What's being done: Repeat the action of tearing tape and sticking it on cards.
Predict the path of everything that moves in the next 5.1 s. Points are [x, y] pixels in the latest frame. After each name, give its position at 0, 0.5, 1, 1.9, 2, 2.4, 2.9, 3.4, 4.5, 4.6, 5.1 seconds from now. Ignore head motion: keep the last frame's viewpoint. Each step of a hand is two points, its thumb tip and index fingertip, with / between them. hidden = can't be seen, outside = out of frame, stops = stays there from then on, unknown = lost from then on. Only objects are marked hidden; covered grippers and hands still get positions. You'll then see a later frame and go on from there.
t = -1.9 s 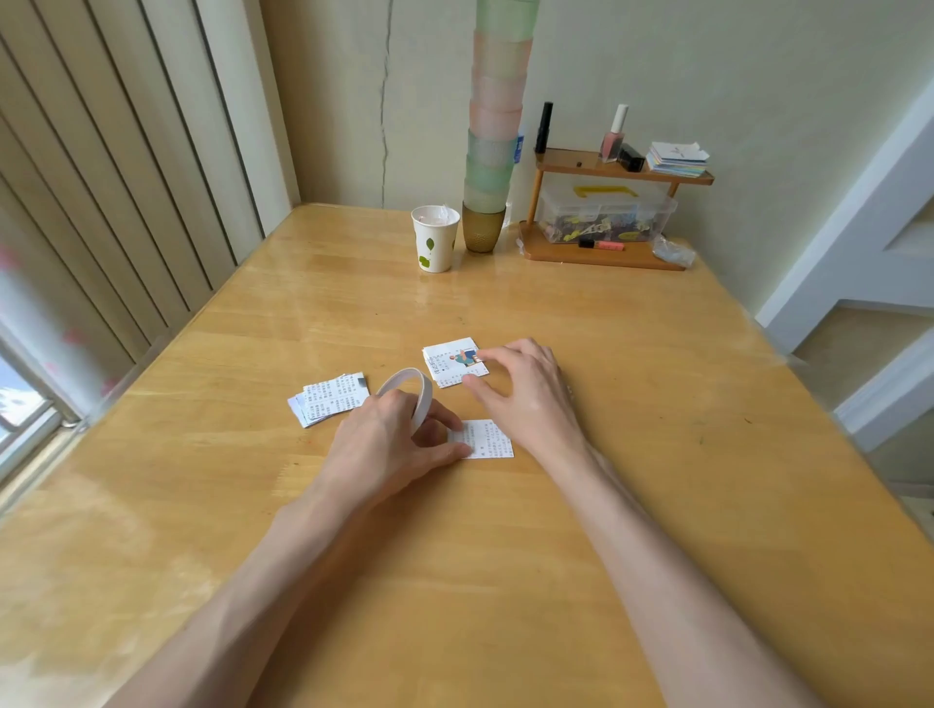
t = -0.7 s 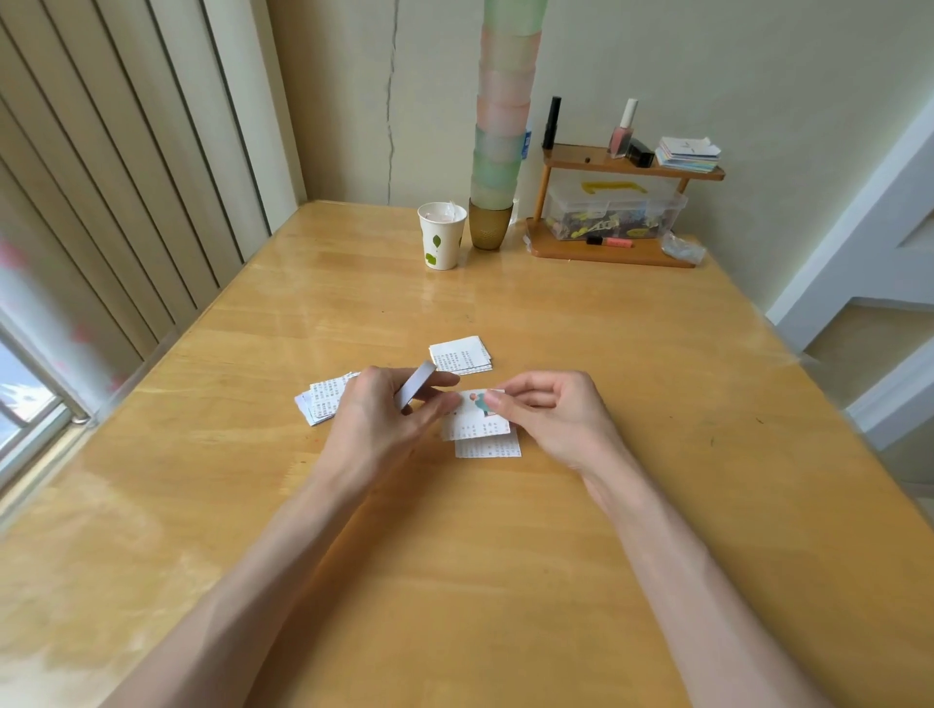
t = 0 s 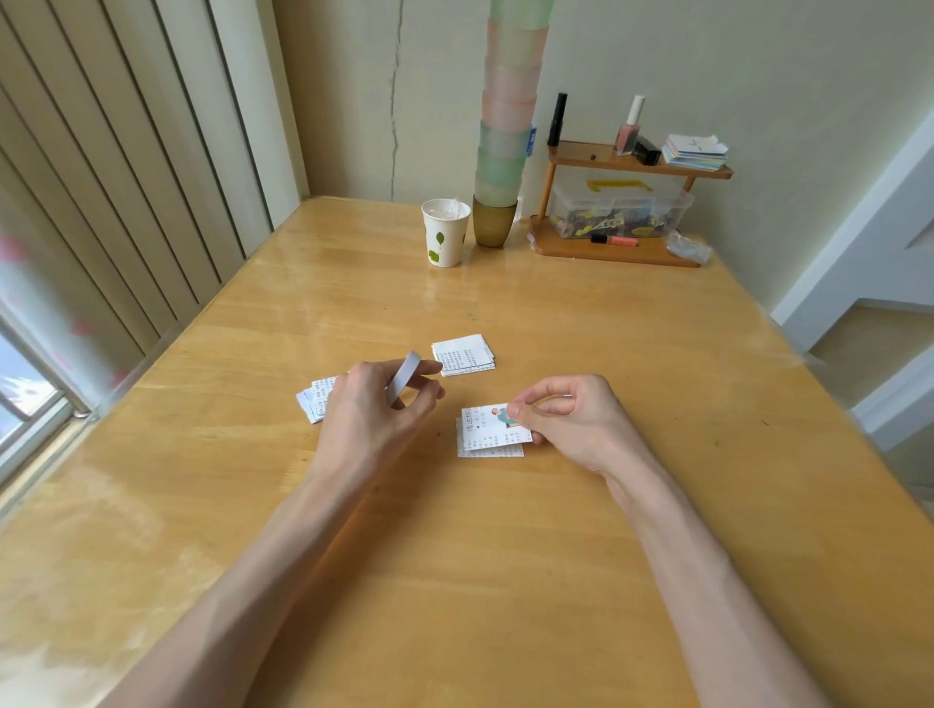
white tape roll: [403, 377] [406, 378] [412, 382] [431, 401] [431, 400] [429, 397] [402, 379] [390, 373] [429, 393] stops
left hand: [429, 384]/[439, 376] [432, 386]/[440, 375] [444, 393]/[449, 379] [470, 433]/[459, 439] [474, 435]/[458, 440] [470, 427]/[466, 414] [427, 393]/[439, 388] [414, 386]/[429, 367] [473, 429]/[475, 420] [473, 430]/[473, 424] [473, 434]/[464, 404]
right hand: [508, 405]/[513, 409] [503, 407]/[510, 412] [500, 411]/[510, 415] [499, 412]/[511, 414] [498, 412]/[510, 415] [498, 412]/[510, 415] [501, 413]/[511, 415] [500, 413]/[511, 416] [488, 427]/[510, 412] [487, 427]/[508, 406] [488, 444]/[498, 421]

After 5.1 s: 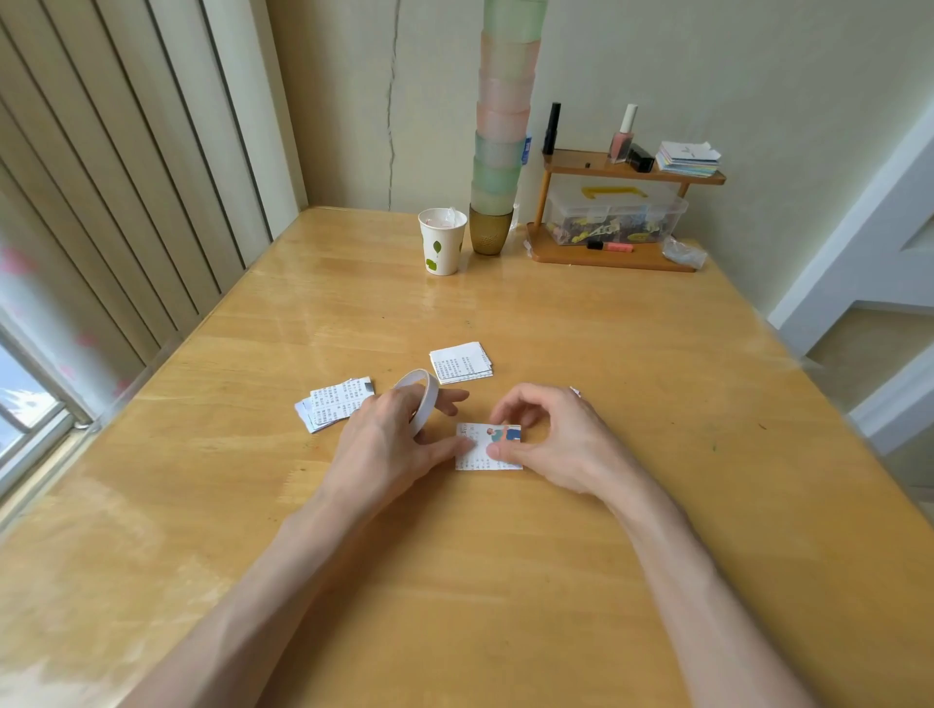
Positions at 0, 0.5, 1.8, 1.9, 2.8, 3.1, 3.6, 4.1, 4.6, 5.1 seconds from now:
white tape roll: [420, 399] [414, 393] [412, 389] [413, 387] [408, 384] [407, 385] [410, 387] [408, 386] [395, 378] [246, 331]
card with colorful illustration: [489, 447] [480, 398] [471, 393] [472, 391] [468, 389] [466, 386] [465, 391] [465, 393] [448, 383] [348, 386]
left hand: [471, 442]/[462, 412] [470, 393]/[453, 424] [457, 385]/[456, 411] [460, 386]/[459, 412] [456, 375]/[447, 405] [453, 376]/[452, 403] [454, 385]/[443, 420] [457, 379]/[438, 413] [440, 369]/[426, 399] [293, 300]/[286, 293]
right hand: [485, 451]/[495, 428] [474, 394]/[477, 393] [478, 375]/[491, 412] [479, 369]/[494, 412] [465, 392]/[466, 394] [472, 387]/[472, 395] [470, 384]/[472, 395] [486, 375]/[482, 379] [475, 383]/[481, 386] [389, 375]/[391, 376]

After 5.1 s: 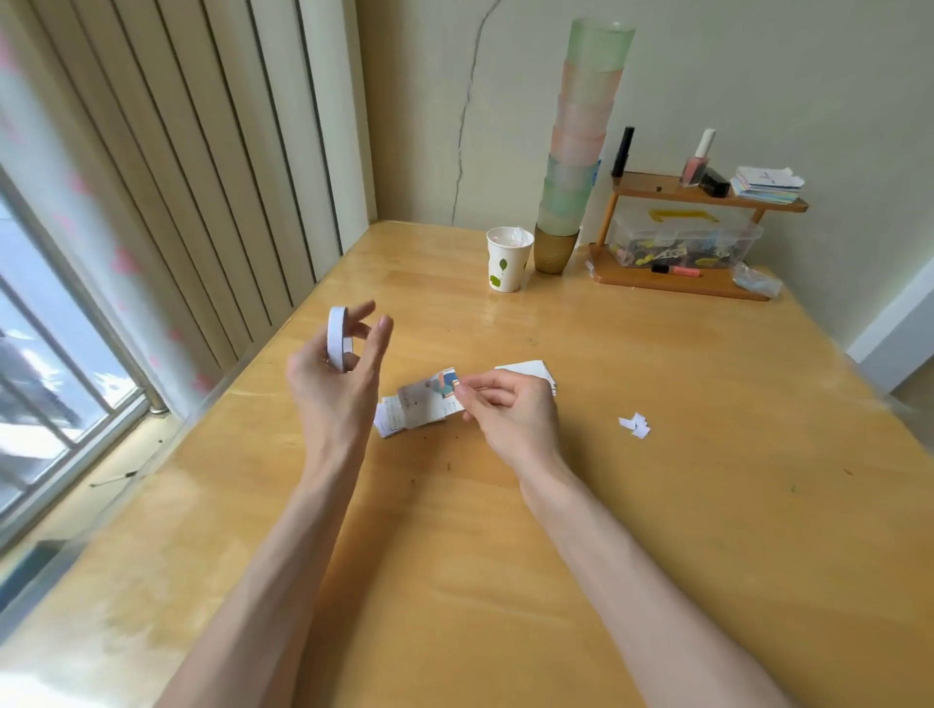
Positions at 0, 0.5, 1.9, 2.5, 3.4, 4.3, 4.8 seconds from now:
white tape roll: [339, 339] [415, 359] [536, 384] [544, 382] [548, 386] [531, 394] [523, 399]
left hand: [383, 313]/[375, 305] [443, 365]/[462, 353] [543, 416]/[556, 423] [539, 419]/[558, 414] [542, 426]/[559, 432] [533, 407]/[533, 428] [536, 410]/[533, 431]
right hand: [460, 388]/[461, 390] [484, 376]/[480, 367] [556, 399]/[554, 387] [543, 415]/[571, 348] [562, 398]/[576, 352] [550, 407]/[555, 390] [547, 412]/[553, 397]

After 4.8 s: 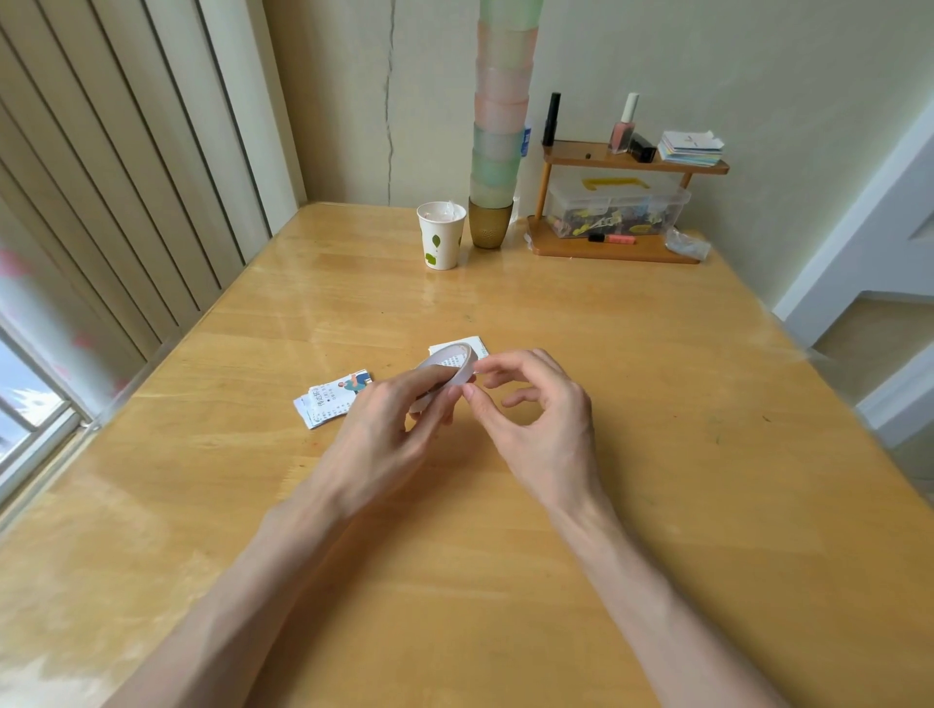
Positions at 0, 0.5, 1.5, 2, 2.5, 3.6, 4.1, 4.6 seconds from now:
white tape roll: [447, 375] [439, 376] [443, 390] [444, 383] [444, 392] [459, 422] [415, 376] [397, 363]
small piece of white tape: hidden hidden hidden hidden hidden [474, 332] [473, 356] [466, 335]
left hand: [459, 386]/[458, 407] [455, 385]/[463, 399] [457, 384]/[465, 409] [452, 381]/[460, 405] [456, 392]/[457, 422] [450, 367]/[460, 419] [447, 353]/[460, 348] [441, 347]/[447, 360]
right hand: [472, 387]/[476, 370] [472, 391]/[469, 360] [473, 385]/[472, 382] [468, 395]/[463, 370] [466, 398]/[468, 398] [470, 378]/[479, 331] [484, 364]/[474, 363] [519, 337]/[469, 337]

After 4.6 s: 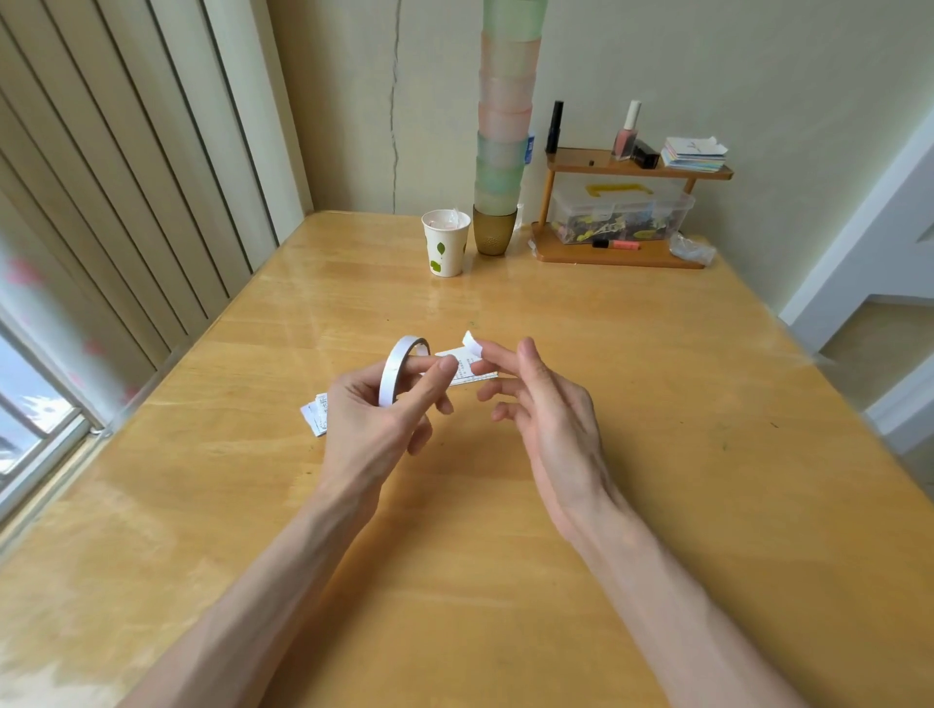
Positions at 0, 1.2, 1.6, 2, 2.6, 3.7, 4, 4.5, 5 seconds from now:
white tape roll: [403, 371] [406, 376] [409, 375] [410, 378] [411, 379] [421, 377] [427, 383] [390, 384] [381, 386]
small piece of white tape: [471, 343] [452, 366] [455, 369] [461, 368] [456, 376] [485, 379] [487, 378] [479, 368] [461, 370]
left hand: [447, 355]/[453, 367] [453, 371]/[454, 389] [453, 373]/[455, 391] [457, 368]/[461, 386] [453, 384]/[452, 401] [460, 368]/[466, 386] [463, 368]/[479, 371] [462, 370]/[463, 385] [456, 368]/[459, 386]
right hand: [524, 344]/[475, 345] [521, 354]/[452, 357] [534, 349]/[457, 364] [534, 345]/[460, 357] [528, 347]/[459, 372] [507, 384]/[490, 389] [497, 381]/[490, 380] [500, 370]/[481, 367] [500, 373]/[460, 368]

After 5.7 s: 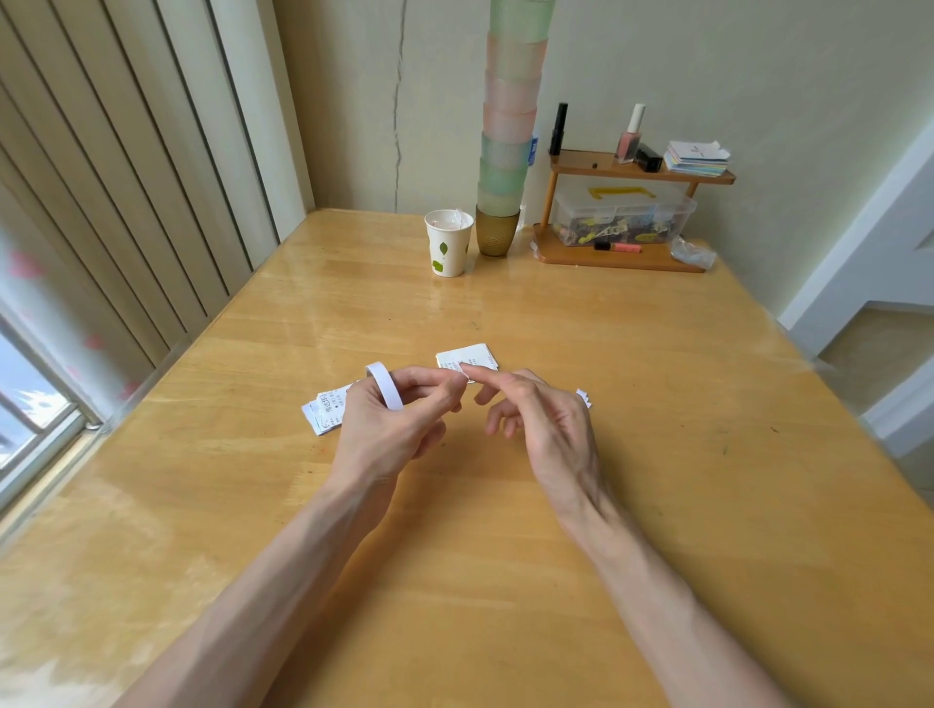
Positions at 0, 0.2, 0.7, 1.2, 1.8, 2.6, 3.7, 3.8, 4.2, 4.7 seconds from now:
right hand: [509, 375]/[460, 368] [508, 375]/[459, 370] [511, 373]/[462, 368] [501, 374]/[459, 371] [502, 383]/[460, 378] [490, 385]/[482, 388] [492, 400]/[461, 370] [493, 401]/[463, 365] [491, 405]/[464, 366] [494, 398]/[466, 362]

